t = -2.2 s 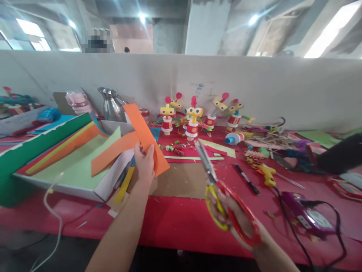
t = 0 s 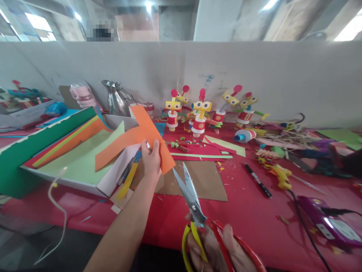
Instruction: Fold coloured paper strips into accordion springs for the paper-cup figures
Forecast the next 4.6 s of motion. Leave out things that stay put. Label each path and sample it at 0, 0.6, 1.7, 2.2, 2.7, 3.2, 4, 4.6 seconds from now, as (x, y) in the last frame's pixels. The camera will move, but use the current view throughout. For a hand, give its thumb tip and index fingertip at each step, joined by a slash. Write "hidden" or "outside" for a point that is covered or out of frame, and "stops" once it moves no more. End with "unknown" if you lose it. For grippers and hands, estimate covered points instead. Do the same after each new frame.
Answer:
scissors with red and yellow handles: (202, 224) (202, 223) (196, 191) (190, 176) (194, 174) (201, 167) (200, 170) (198, 170)
orange paper strip: (153, 138) (153, 138) (161, 138) (156, 136) (165, 136) (171, 143) (174, 145) (169, 144)
left hand: (159, 139)/(155, 139) (158, 139)/(155, 139) (166, 141)/(162, 137) (162, 139)/(157, 134) (171, 143)/(169, 141) (174, 141)/(171, 138) (177, 144)/(173, 137) (168, 139)/(167, 137)
right hand: (221, 217)/(198, 247) (222, 217)/(198, 246) (211, 178)/(183, 184) (202, 164)/(181, 175) (204, 165)/(188, 181) (211, 160)/(196, 182) (206, 164)/(190, 176) (205, 165)/(193, 180)

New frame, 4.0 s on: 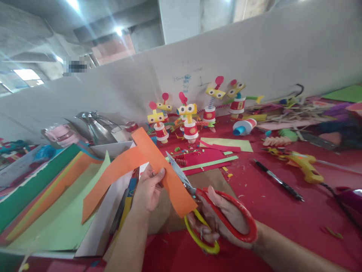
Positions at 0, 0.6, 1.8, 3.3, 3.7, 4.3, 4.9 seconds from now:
orange paper strip: (163, 168) (158, 168) (166, 182) (172, 193) (176, 197) (171, 198) (178, 204)
left hand: (165, 168)/(160, 159) (154, 163)/(154, 160) (161, 166)/(161, 165) (161, 166)/(161, 165) (167, 168)/(167, 168) (157, 164)/(158, 162) (163, 167)/(164, 165)
right hand: (205, 186)/(190, 209) (204, 188)/(194, 214) (202, 190)/(183, 210) unknown

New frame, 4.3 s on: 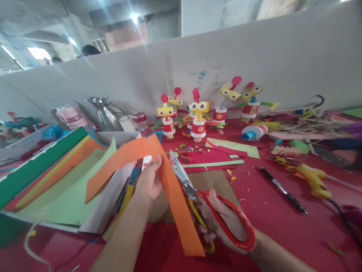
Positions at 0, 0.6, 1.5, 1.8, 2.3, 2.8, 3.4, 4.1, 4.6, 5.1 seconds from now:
scissors with red and yellow handles: (198, 196) (201, 194) (198, 201) (204, 193) (220, 184) (217, 184) (213, 191) (194, 209) (194, 210) (198, 203)
orange paper strip: (174, 191) (180, 197) (163, 176) (134, 148) (187, 177) (190, 172) (173, 154) (145, 144) (148, 146) (162, 154)
left hand: (163, 156)/(164, 155) (168, 160)/(170, 159) (145, 152)/(145, 154) (122, 157)/(117, 155) (175, 180)/(182, 177) (191, 183)/(188, 193) (176, 171)/(169, 161) (155, 156)/(149, 156) (158, 157)/(154, 154) (171, 163)/(165, 154)
right hand: (206, 189)/(190, 207) (209, 186)/(192, 203) (210, 190)/(187, 199) (212, 190)/(190, 190) (204, 187)/(202, 187) (202, 191)/(203, 187) (202, 194)/(199, 180) (204, 202)/(184, 205) (204, 202)/(184, 204) (207, 188)/(186, 200)

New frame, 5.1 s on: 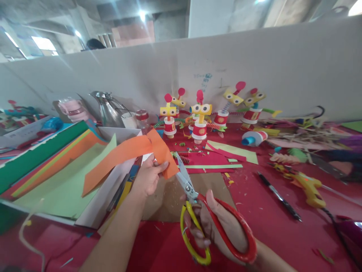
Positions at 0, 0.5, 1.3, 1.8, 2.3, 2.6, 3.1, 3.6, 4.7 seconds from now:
scissors with red and yellow handles: (197, 202) (198, 200) (210, 188) (254, 206) (278, 209) (283, 210) stops
orange paper strip: (162, 153) (164, 154) (163, 156) (247, 269) (188, 192) (189, 186) (183, 185) (187, 187) (191, 208)
orange paper strip: hidden hidden hidden hidden hidden hidden hidden (189, 175) (190, 188)
left hand: (171, 162)/(166, 153) (172, 164)/(168, 154) (170, 161)/(165, 150) (175, 209)/(190, 203) (161, 194)/(171, 183) (164, 183)/(169, 175) (163, 177)/(163, 179) (165, 164)/(169, 166) (167, 210)/(164, 214)
right hand: (206, 189)/(184, 200) (207, 188)/(186, 201) (210, 186)/(196, 188) (263, 227)/(259, 203) (271, 212)/(277, 200) (274, 214)/(278, 204) (215, 182)/(208, 171) (218, 179)/(211, 177) (219, 212)/(224, 218)

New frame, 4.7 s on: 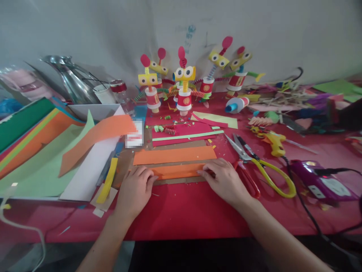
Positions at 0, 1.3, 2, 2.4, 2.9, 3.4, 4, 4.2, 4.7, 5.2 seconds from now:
orange paper strip: (176, 172) (173, 172) (173, 172) (173, 171) (169, 172) (166, 172) stops
left hand: (155, 176)/(153, 180) (143, 188)/(155, 177) (158, 198)/(155, 177) (164, 189)/(153, 173) (189, 170)/(188, 165) (189, 171)/(191, 167) (185, 175)/(195, 166) stops
right hand: (200, 171)/(205, 174) (210, 181)/(199, 175) (197, 190)/(199, 172) (202, 191)/(206, 171) (211, 166)/(209, 165) (214, 164)/(208, 166) (215, 170)/(208, 167) (219, 168)/(208, 167) (231, 162)/(212, 153) (228, 169)/(215, 162)

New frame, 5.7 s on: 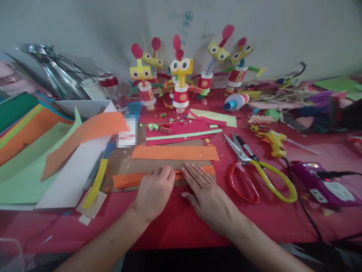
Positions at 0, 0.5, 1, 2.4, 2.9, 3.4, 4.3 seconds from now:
orange paper strip: (170, 177) (168, 176) (169, 176) (167, 177) (171, 176) (161, 158) (156, 154)
left hand: (167, 177)/(173, 172) (157, 179)/(164, 174) (156, 180)/(165, 173) (102, 187)/(111, 173) (171, 176)/(173, 174) (177, 160)/(178, 162) (177, 155)/(178, 152)
right hand: (186, 191)/(182, 169) (186, 189)/(181, 169) (188, 185)/(177, 171) (184, 188)/(174, 173) (191, 182)/(182, 169) (189, 159)/(184, 161) (189, 148)/(187, 147)

